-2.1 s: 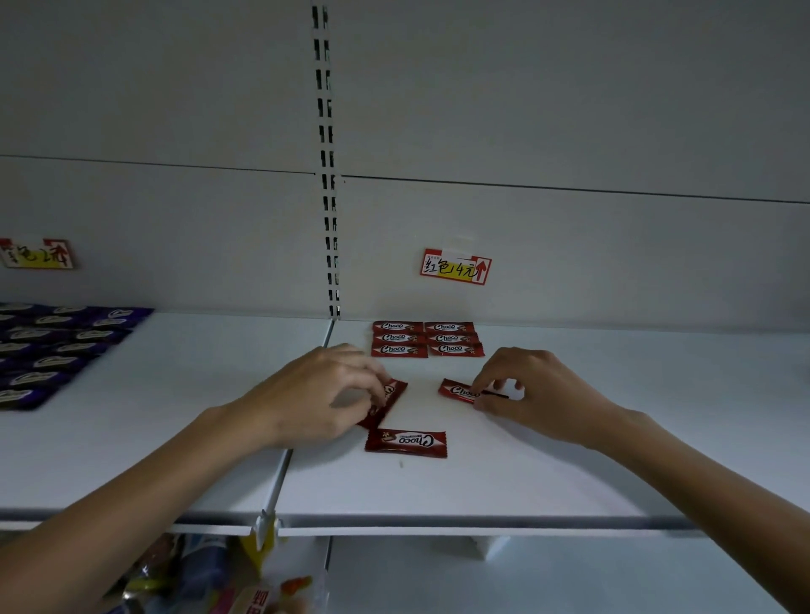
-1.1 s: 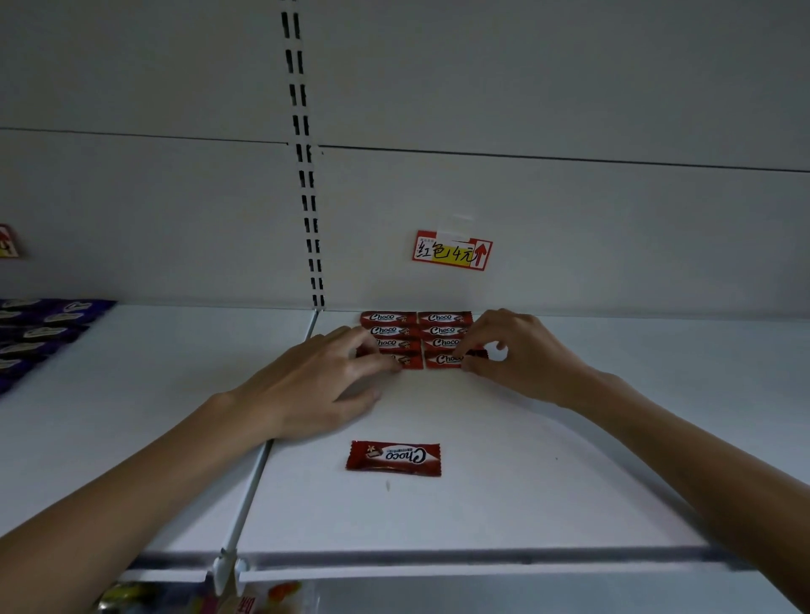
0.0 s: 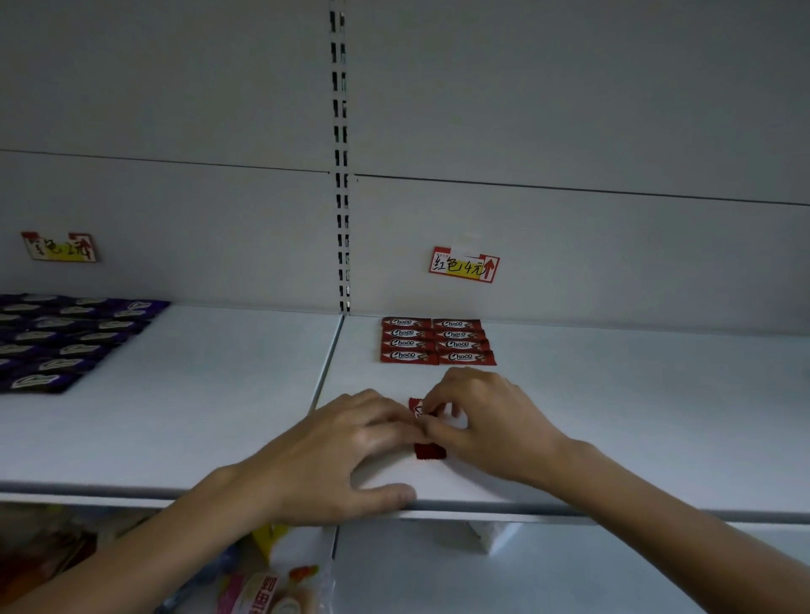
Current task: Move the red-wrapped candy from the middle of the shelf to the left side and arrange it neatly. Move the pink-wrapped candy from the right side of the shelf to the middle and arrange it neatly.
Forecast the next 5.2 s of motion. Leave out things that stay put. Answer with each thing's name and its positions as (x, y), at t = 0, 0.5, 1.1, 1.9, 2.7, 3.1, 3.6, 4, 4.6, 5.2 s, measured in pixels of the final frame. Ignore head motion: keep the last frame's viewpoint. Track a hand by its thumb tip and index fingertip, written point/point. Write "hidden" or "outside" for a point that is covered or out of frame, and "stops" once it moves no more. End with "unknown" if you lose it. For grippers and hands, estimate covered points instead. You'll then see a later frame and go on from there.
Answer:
red Choco candy packet: (427, 429) (419, 380) (406, 372) (437, 379) hidden hidden hidden hidden hidden hidden
left hand: (424, 484)/(440, 428) (391, 439)/(401, 415) (393, 442)/(415, 404) (682, 439)/(678, 412) outside outside outside outside outside outside
right hand: (415, 409)/(414, 403) (417, 373)/(415, 372) (419, 371)/(412, 368) (742, 421)/(732, 399) outside outside outside outside outside outside

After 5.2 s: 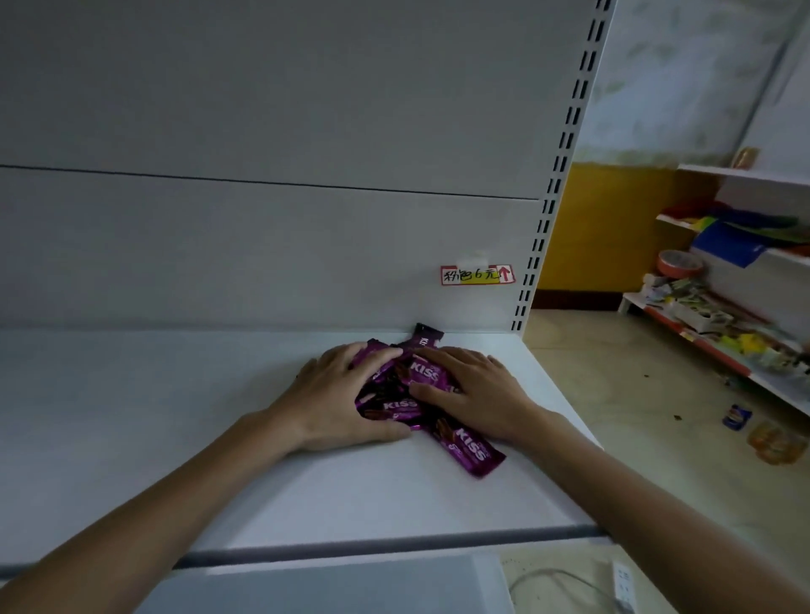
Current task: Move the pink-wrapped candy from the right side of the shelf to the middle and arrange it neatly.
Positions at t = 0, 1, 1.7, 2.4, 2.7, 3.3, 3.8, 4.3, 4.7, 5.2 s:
pile of pink KISS candy packets: (408, 390) (302, 396) (283, 425) stops
pink KISS candy packet: hidden hidden (327, 348) (392, 339) (413, 363) (404, 367) (421, 356) (417, 339) (398, 337) (393, 335)
pink KISS candy packet: hidden hidden (283, 322) (324, 329) (341, 331) (365, 369) (371, 358) (361, 334) (347, 334) (338, 332)
left hand: (411, 430)/(403, 342) (293, 408)/(319, 337) (292, 315)/(303, 302) (319, 316)/(311, 304) (338, 320)/(329, 306) (320, 334)/(325, 304) (369, 362)/(382, 352) (376, 346)/(375, 322) (369, 355)/(371, 329) (282, 357)/(280, 358)
right hand: (408, 383)/(414, 342) (324, 360)/(330, 354) (318, 342)/(350, 341) (395, 333)/(395, 325) (418, 349)/(416, 339) (398, 346)/(382, 344) (430, 353)/(426, 356) (420, 339)/(406, 331) (401, 335)/(386, 329) (321, 375)/(332, 359)

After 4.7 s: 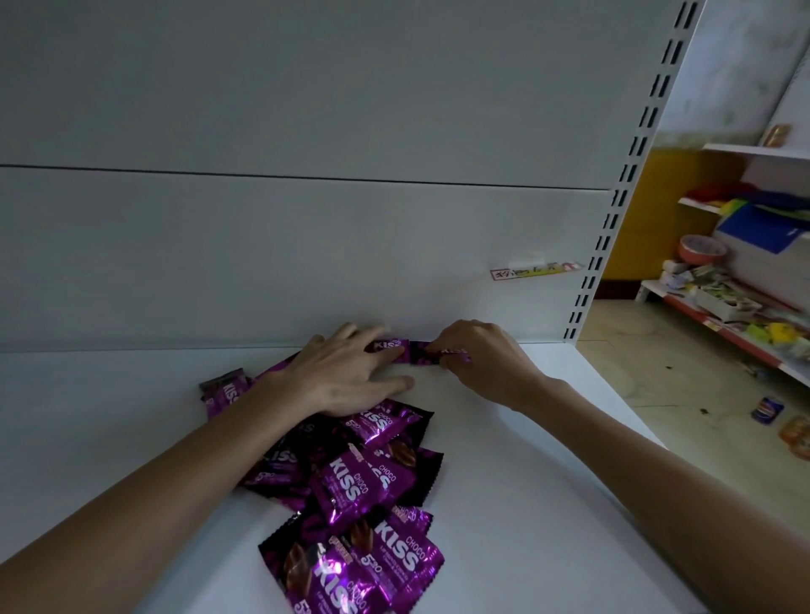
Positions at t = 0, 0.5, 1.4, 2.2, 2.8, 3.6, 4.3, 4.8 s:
pink KISS candy packet: hidden hidden (433, 370) (481, 373) (483, 360) (511, 347) (510, 357) (502, 359)
pink KISS candy packet: hidden (299, 361) (365, 368) (385, 353) (371, 356) (291, 338) (303, 331) (301, 360)
left hand: (410, 377)/(407, 343) (311, 384)/(308, 383) (344, 369)/(353, 366) (374, 356)/(389, 334) (355, 335)/(374, 349) (276, 344)/(299, 315) (294, 328)/(314, 315) (311, 373)/(278, 365)
right hand: (442, 350)/(423, 343) (359, 407)/(368, 384) (446, 366)/(433, 361) (499, 354)/(479, 359) (488, 346)/(482, 345) (528, 332)/(512, 328) (510, 341)/(510, 340) (480, 358)/(473, 346)

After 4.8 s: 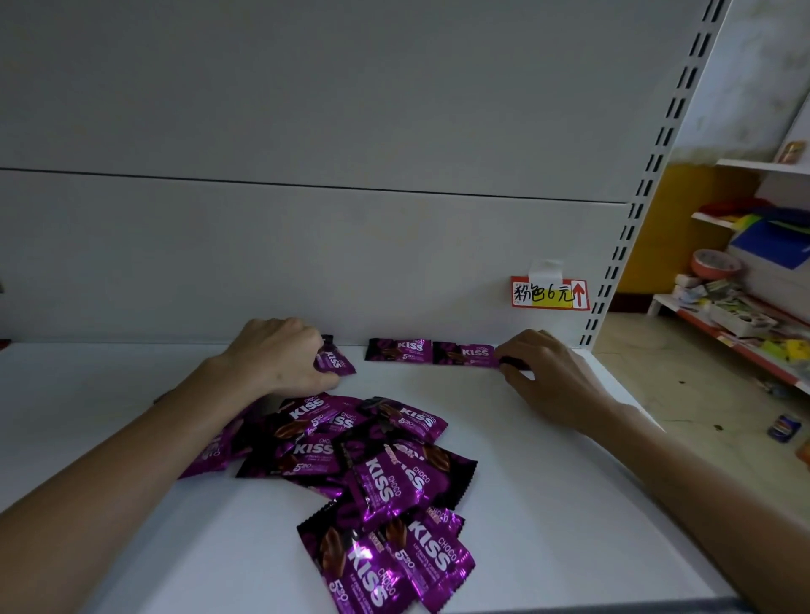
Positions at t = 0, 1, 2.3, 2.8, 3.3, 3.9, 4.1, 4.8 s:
pile of pink KISS candy packets: (354, 472) (354, 472) (187, 460) (220, 459) stops
pink KISS candy packet: hidden hidden (172, 407) (213, 356) (322, 358) (325, 379) (324, 374) (330, 367)
pink KISS candy packet: hidden hidden hidden (320, 382) (407, 393) (410, 384) (402, 381) (399, 368)
left hand: (343, 369)/(310, 361) (354, 338)/(350, 338) (191, 451)/(213, 388) (214, 379)/(221, 327) (322, 372)/(333, 335) (319, 386)/(322, 353) (323, 383)/(324, 361) (330, 375)/(328, 356)
right hand: (501, 360)/(494, 348) (495, 360)/(484, 343) (166, 452)/(191, 402) (315, 382)/(308, 348) (401, 404)/(392, 386) (411, 379)/(407, 372) (403, 381)/(399, 374) (396, 369)/(394, 361)

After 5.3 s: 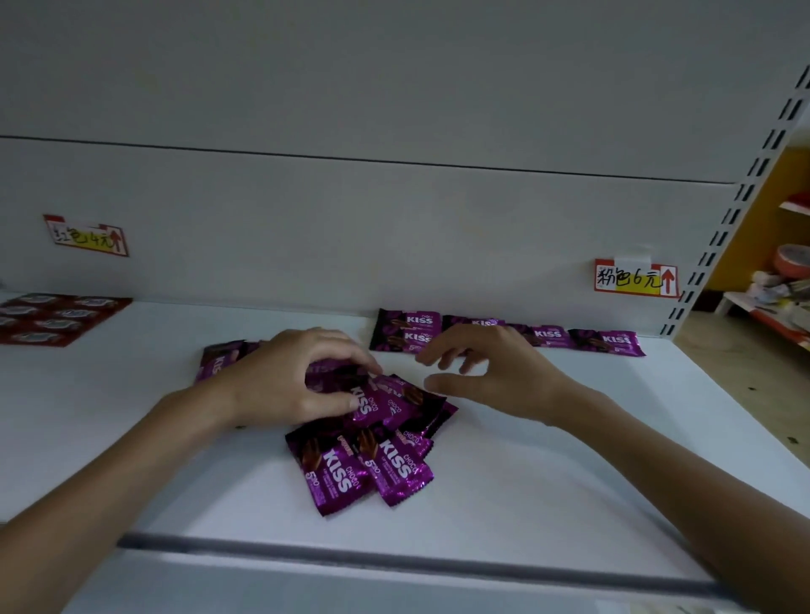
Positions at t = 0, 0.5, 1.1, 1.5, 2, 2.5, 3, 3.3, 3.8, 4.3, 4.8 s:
pink KISS candy packet: hidden (351, 389) (378, 325) (491, 344) (574, 403) (578, 387) (561, 361) (554, 355) stops
pink KISS candy packet: hidden (407, 403) (456, 361) (586, 359) (662, 410) (673, 401) (644, 374) (633, 364) stops
pink KISS candy packet: hidden hidden hidden hidden hidden hidden hidden hidden hidden (422, 401) (345, 362)
left hand: (366, 403)/(389, 373) (371, 394)/(385, 371) (387, 325)/(390, 284) (496, 360)/(505, 317) (562, 386)/(605, 331) (582, 383)/(601, 373) (585, 372)/(589, 346) (586, 375)/(581, 343) (560, 360)/(557, 338) (393, 451)/(399, 391) (299, 408)/(318, 351)
right hand: (421, 379)/(415, 359) (388, 416)/(396, 397) (489, 331)/(459, 339) (625, 342)/(594, 350) (669, 401)/(663, 401) (661, 399)/(653, 386) (636, 372)/(626, 361) (623, 364)/(615, 352) (628, 348)/(616, 333) (411, 418)/(405, 382) (376, 359)/(386, 380)

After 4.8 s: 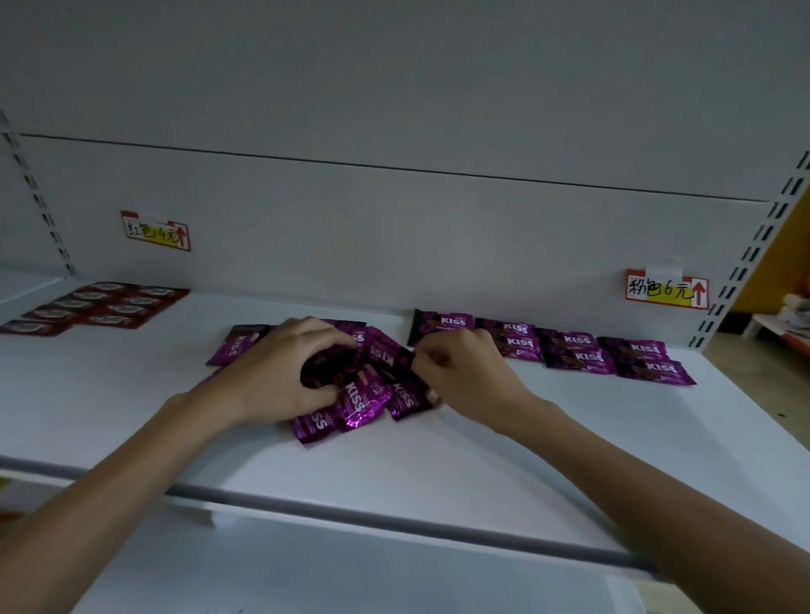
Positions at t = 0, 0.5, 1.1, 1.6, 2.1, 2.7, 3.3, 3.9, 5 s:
pink KISS candy packet: (354, 392) (422, 396) (438, 388) (450, 394) (446, 384) (444, 364) (447, 354) (452, 367) (450, 360)
pink KISS candy packet: (390, 354) (552, 380) (526, 408) (523, 396) (524, 386) (516, 371) stops
left hand: (350, 392)/(365, 343) (436, 404)/(455, 383) (451, 417)/(450, 391) (456, 414)/(470, 384) (455, 391)/(458, 368) (448, 365)/(452, 355) (443, 339)/(447, 341) (461, 367)/(469, 352) (300, 381)/(307, 355)
right hand: (419, 353)/(427, 373) (540, 329)/(560, 345) (524, 420)/(496, 399) (519, 408)/(514, 390) (526, 393)/(516, 377) (519, 378)/(513, 375) (520, 374)/(516, 369) (519, 377)/(514, 373) (332, 375)/(350, 353)

